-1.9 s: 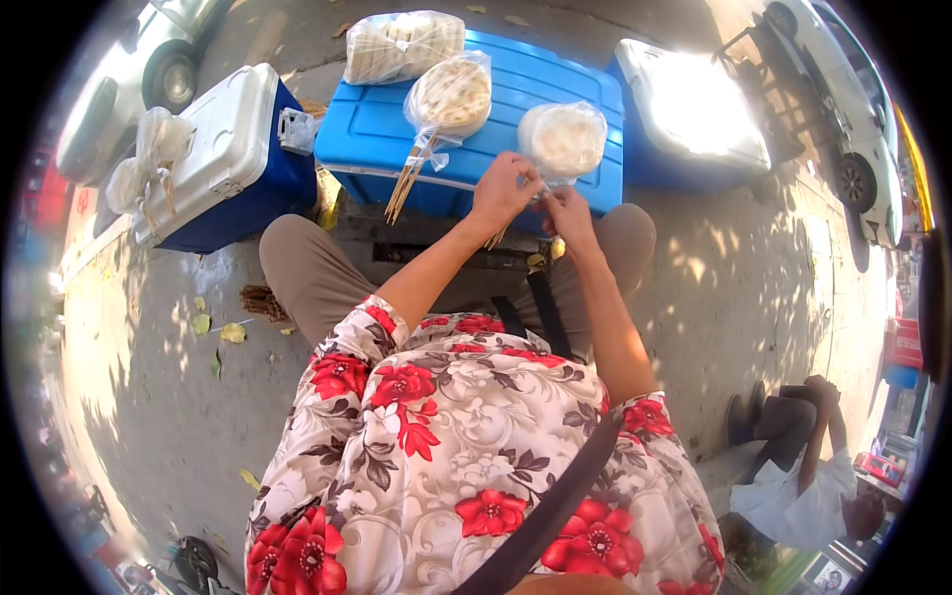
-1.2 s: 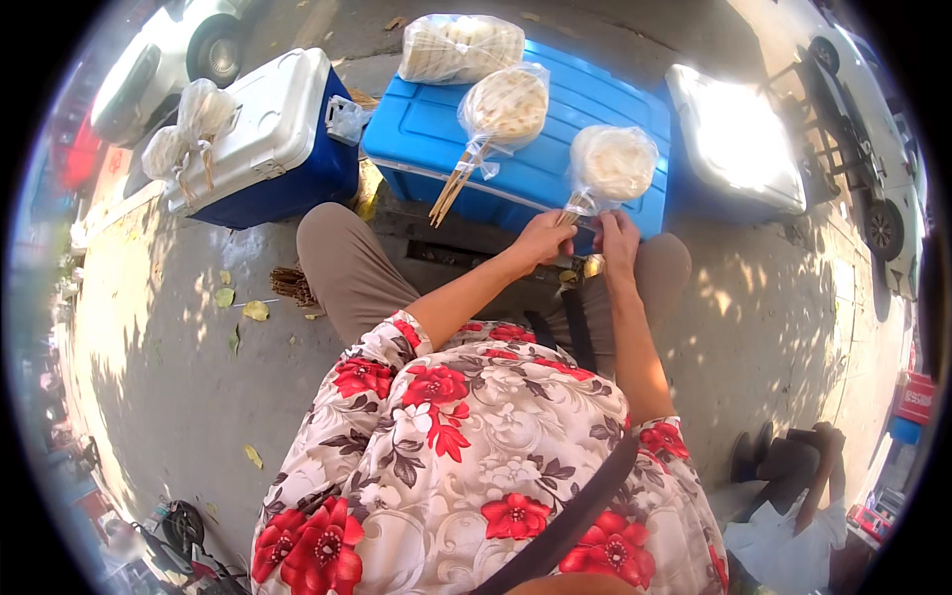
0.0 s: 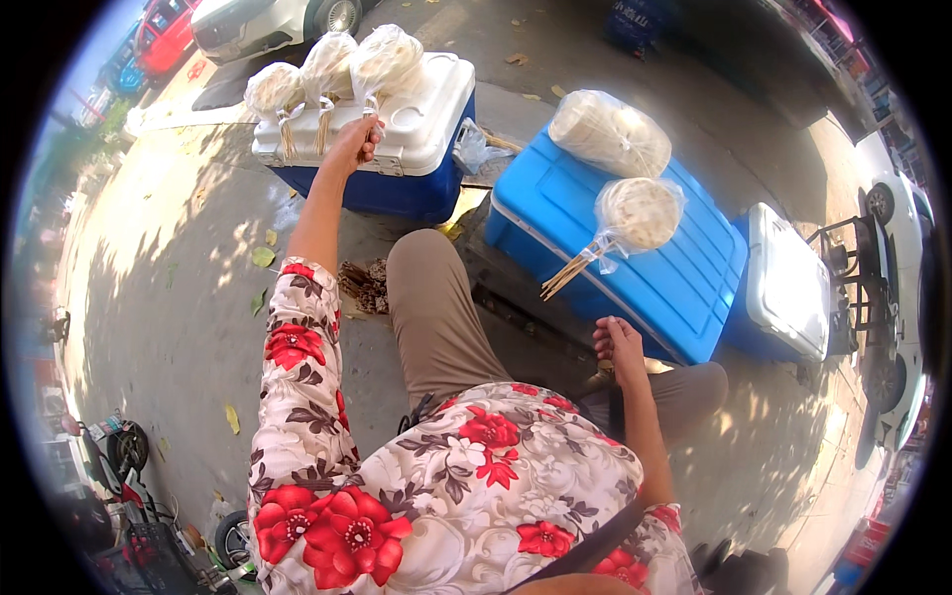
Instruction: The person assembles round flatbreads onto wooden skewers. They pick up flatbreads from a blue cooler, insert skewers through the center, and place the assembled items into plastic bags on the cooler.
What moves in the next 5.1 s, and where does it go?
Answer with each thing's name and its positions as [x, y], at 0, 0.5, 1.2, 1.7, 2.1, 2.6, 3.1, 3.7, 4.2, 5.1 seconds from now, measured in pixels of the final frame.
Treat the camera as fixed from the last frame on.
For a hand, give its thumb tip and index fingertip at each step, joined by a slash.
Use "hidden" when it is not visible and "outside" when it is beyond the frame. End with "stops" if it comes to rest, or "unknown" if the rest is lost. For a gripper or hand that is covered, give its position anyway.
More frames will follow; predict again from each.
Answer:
bagged bundle of skewered flatbreads: [638, 214] [635, 210] [473, 106] [341, 43] stops
left hand: [372, 116]/[377, 125] [436, 181]/[430, 162] [475, 207]/[475, 194] [351, 95]/[350, 100] [351, 91]/[347, 95] [347, 105]/[339, 104] [345, 106]/[340, 104] [329, 100]/[324, 93] [328, 109]/[308, 95] [474, 153]/[479, 130]
right hand: [610, 317]/[598, 324] [575, 259]/[561, 260] [498, 317]/[491, 301] [523, 347]/[514, 340] [518, 348]/[510, 341] [563, 292]/[555, 287] [549, 317]/[541, 312] [547, 321]/[541, 317] [543, 319]/[538, 314] [619, 145]/[618, 150]

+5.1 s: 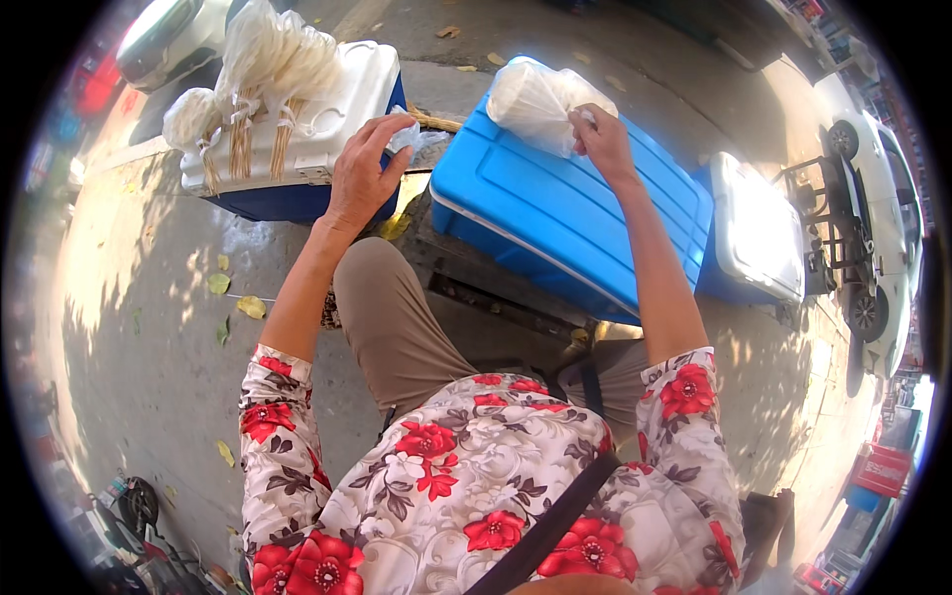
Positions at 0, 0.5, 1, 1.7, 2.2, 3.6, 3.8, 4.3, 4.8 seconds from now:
plastic bag of stacked flatbreads: [547, 107] [551, 167] [557, 172] [555, 176] [562, 172] [531, 172] [529, 168] [545, 156] [554, 155]
left hand: [408, 148]/[410, 121] [558, 166]/[561, 149] [551, 153]/[555, 139] [478, 130]/[480, 118] [536, 169]/[542, 141] [464, 144]/[468, 133] [463, 144]/[468, 132] [481, 141]/[482, 127] [452, 145]/[453, 125]
right hand: [570, 117]/[569, 121] [590, 150]/[581, 158] [603, 132]/[597, 138] [627, 209]/[634, 196] [582, 207]/[595, 182] [585, 202]/[582, 205] [585, 203]/[582, 199] [574, 194]/[611, 167] [582, 198]/[612, 175]

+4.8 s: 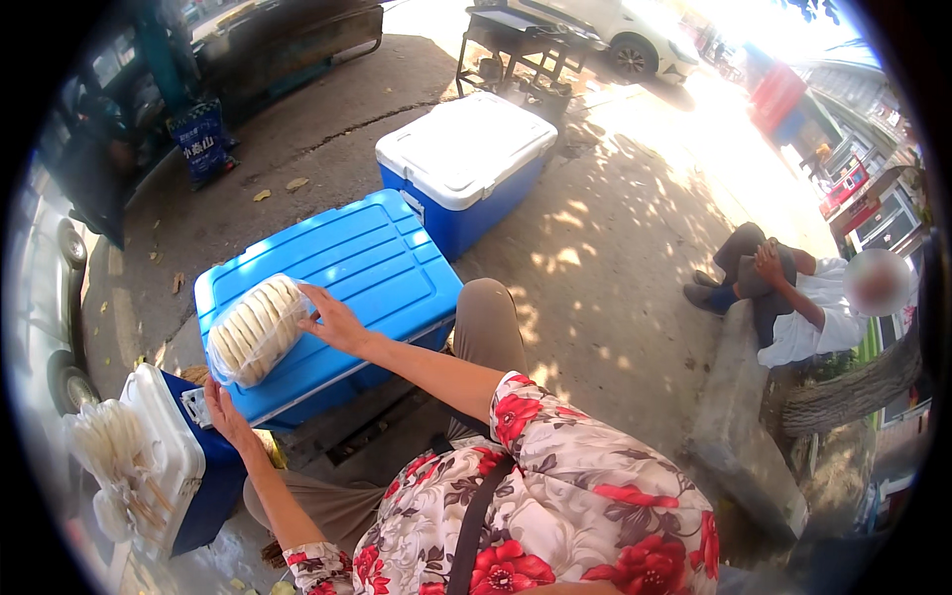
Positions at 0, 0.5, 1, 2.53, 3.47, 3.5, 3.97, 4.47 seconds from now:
left hand: [220, 390]/[209, 377] [277, 551]/[266, 543] [317, 536]/[309, 528] [290, 559]/[283, 561] [280, 561]/[277, 565] [282, 561]/[279, 564] [293, 553]/[289, 558] [279, 558]/[278, 564]
right hand: [302, 327]/[299, 288] [308, 325]/[309, 291] [334, 307]/[338, 274] [364, 341]/[358, 328] [359, 359]/[353, 348] stops

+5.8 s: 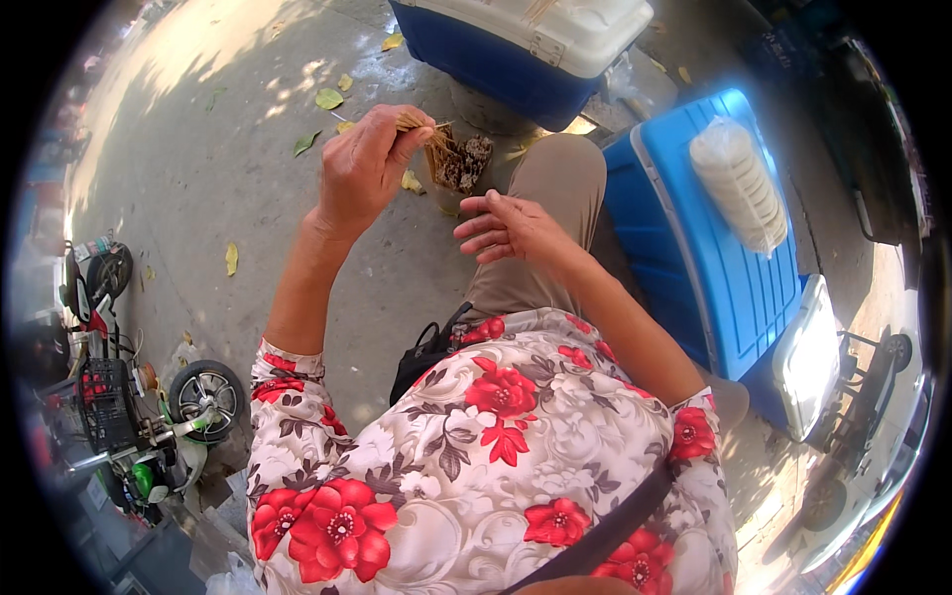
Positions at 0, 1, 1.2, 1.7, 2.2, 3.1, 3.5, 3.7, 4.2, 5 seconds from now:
bunch of wooden skewers: [428, 137] [590, 206] [610, 185] [632, 155] [551, 120] [487, 83] [473, 97] [506, 98] [584, 183] [666, 244]
single wooden skewer: hidden [449, 180] [487, 171] [584, 217] hidden hidden [502, 260] [562, 230] [628, 195] hidden
left hand: [426, 133]/[420, 125] [452, 190]/[463, 197] [485, 223]/[504, 239] [610, 195]/[618, 168] [563, 115]/[582, 133] [499, 125]/[523, 132] [485, 132]/[512, 138] [511, 121]/[535, 126] [581, 207]/[593, 211] [600, 286]/[605, 283]
right hand: [493, 191]/[466, 209] [592, 164]/[573, 162] [605, 149]/[582, 153] [616, 131]/[597, 148] [587, 170]/[569, 168] [485, 282]/[496, 280] [517, 272]/[514, 269] [561, 250]/[557, 249] [611, 240]/[617, 239] [679, 234]/[658, 230]

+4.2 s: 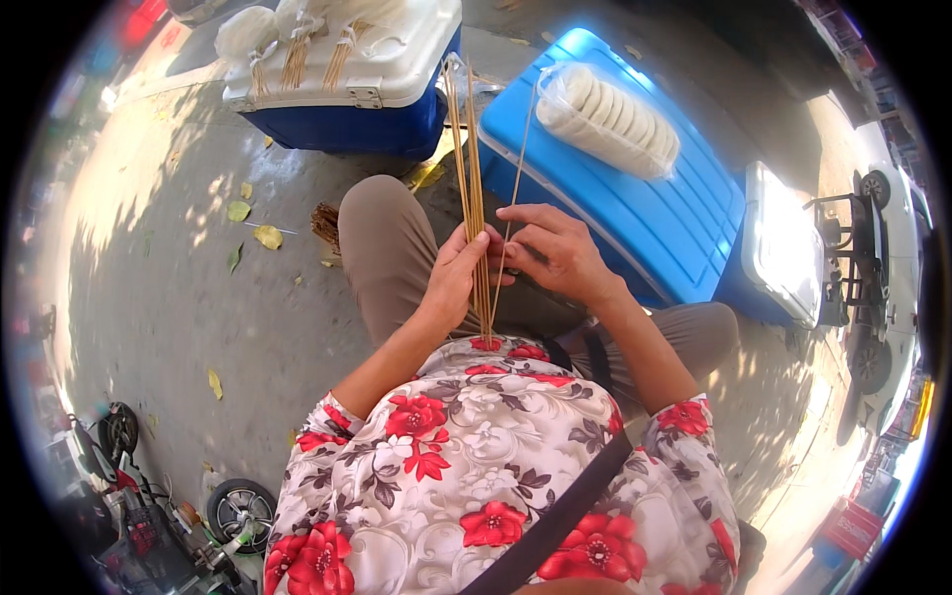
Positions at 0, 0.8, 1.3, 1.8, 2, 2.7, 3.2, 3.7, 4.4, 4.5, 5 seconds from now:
plastic bag of stacked flatbreads: [607, 120] [607, 120] [598, 116] [585, 114] [590, 114] [603, 121] stops
bunch of wooden skewers: [472, 208] [577, 226] [698, 200] [617, 117] [585, 99] [594, 208] [580, 225] [571, 223] [569, 191] [574, 198] [598, 251]
round flatbread: hidden hidden hidden [526, 90] [526, 87] [505, 97] [498, 88] [522, 115] [544, 137] [519, 121] [480, 99]
left hand: [478, 231]/[492, 229] [530, 295]/[538, 288] [554, 95]/[555, 64] [534, 107]/[528, 87] [526, 103]/[518, 94] [458, 74]/[476, 73] [471, 81]/[457, 66] [505, 108]/[487, 83] [524, 127]/[509, 101] [506, 112]/[494, 91] [462, 86]/[450, 74]
right hand: [515, 251]/[521, 247] [583, 212]/[561, 218] [676, 191]/[663, 187] [610, 129]/[597, 116] [579, 108]/[570, 103] [580, 236]/[573, 213] [567, 270]/[562, 245] [556, 249]/[551, 226] [554, 211]/[545, 205] [563, 222]/[550, 215] [576, 284]/[570, 256]

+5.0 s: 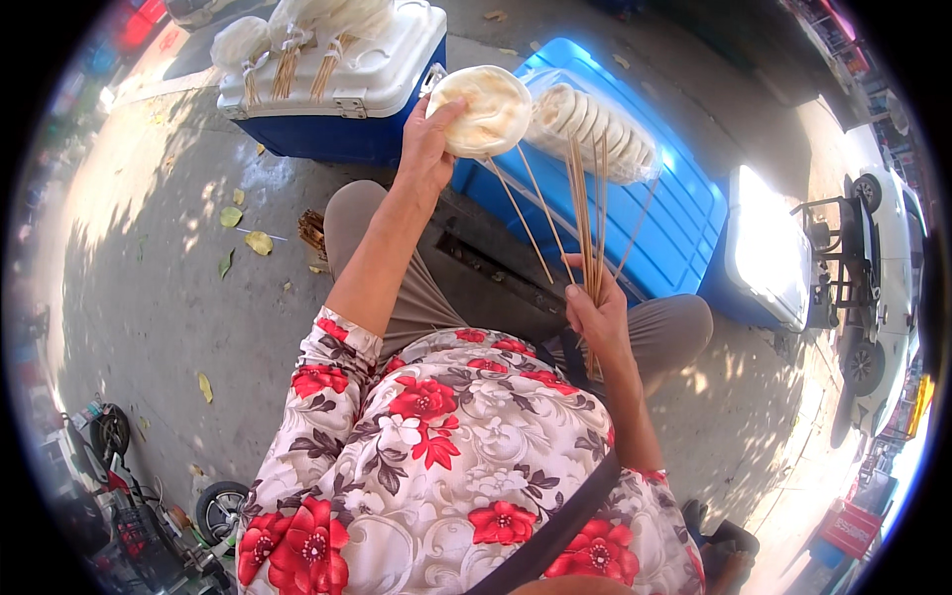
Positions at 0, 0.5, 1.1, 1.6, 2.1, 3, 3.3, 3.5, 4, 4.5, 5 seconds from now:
bunch of wooden skewers: [591, 256] [586, 249] [579, 219] [579, 231] [641, 261] [640, 268] [641, 269] [638, 266] [639, 276] [640, 265] [626, 228]
round flatbread: [479, 112] [498, 126] [530, 162] [535, 172] [617, 172] [619, 176] [625, 178] [624, 175] [619, 185] [622, 172] [604, 141]
thin clear plastic bag: hidden hidden hidden hidden hidden [414, 103] [418, 107] [420, 107] [424, 109] [427, 116] [493, 190]
left hand: [463, 99]/[451, 88] [487, 115]/[472, 96] [523, 151]/[512, 130] [535, 160]/[523, 139] [437, 114]/[441, 107] [407, 139]/[407, 138] [407, 145]/[405, 147] [405, 145]/[404, 141] [407, 144]/[411, 136] [402, 132]/[412, 146] [446, 190]/[456, 180]
right hand: [570, 287]/[564, 262] [566, 275]/[562, 249] [556, 239]/[553, 225] [569, 249]/[565, 240] [627, 266]/[619, 253] [629, 273]/[620, 258] [633, 275]/[623, 261] [632, 272]/[623, 259] [629, 282]/[620, 268] [626, 268]/[619, 256] [598, 232]/[604, 233]

